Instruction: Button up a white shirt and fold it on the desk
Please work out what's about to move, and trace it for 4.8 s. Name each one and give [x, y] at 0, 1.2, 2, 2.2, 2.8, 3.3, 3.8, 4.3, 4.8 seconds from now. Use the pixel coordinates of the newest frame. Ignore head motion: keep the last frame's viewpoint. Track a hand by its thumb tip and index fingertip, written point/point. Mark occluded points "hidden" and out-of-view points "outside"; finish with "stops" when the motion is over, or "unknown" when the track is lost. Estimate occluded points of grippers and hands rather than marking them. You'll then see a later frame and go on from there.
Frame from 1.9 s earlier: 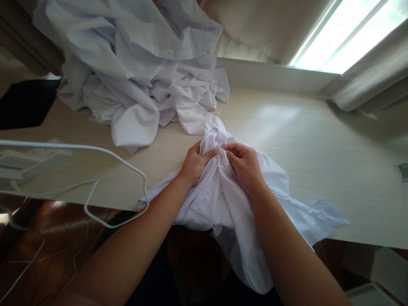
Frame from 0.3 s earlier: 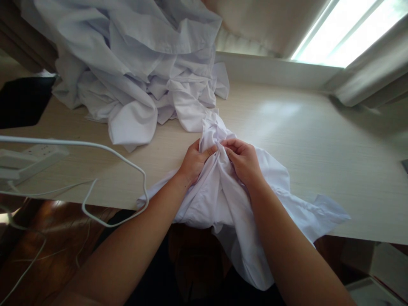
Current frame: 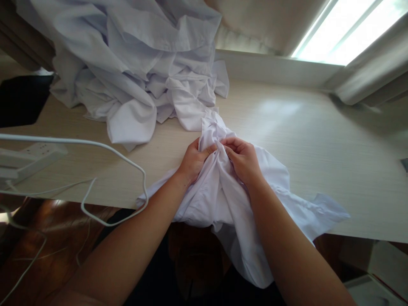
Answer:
right hand: [221, 147]/[219, 145] [220, 148]/[220, 146] [220, 149]/[220, 145] [219, 149]/[220, 146] [218, 150]/[219, 147] [219, 150]/[220, 148] [221, 148]/[222, 153] stops

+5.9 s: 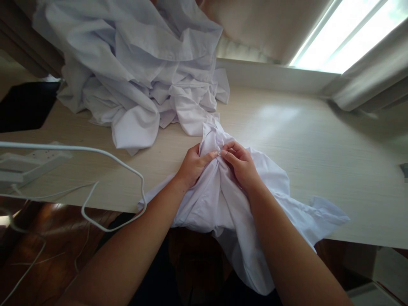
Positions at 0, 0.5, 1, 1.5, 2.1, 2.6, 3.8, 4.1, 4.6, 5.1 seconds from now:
white button-up shirt: [233, 202] [234, 201] [234, 202] [235, 201] [237, 209] [241, 241] [221, 187] [227, 194] [229, 188] [229, 191]
left hand: [218, 152]/[218, 147] [219, 153]/[220, 148] [217, 150]/[216, 145] [207, 155]/[200, 142] [203, 199]/[196, 204] unknown
right hand: [223, 152]/[225, 155] [225, 154]/[231, 152] [225, 155]/[234, 153] [229, 154]/[237, 153] [255, 189]/[266, 197] unknown

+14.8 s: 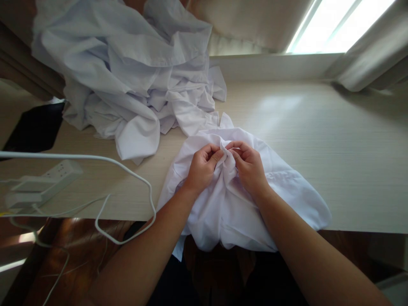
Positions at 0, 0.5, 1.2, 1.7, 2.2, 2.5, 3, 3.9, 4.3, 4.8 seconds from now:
right hand: [229, 151]/[227, 151] [228, 151]/[227, 151] [228, 151]/[226, 151] [227, 152]/[227, 151] [227, 152]/[227, 151] [227, 153]/[226, 151] [226, 153]/[225, 151] [225, 154]/[226, 153] [230, 151]/[230, 160] [230, 154]/[230, 160]

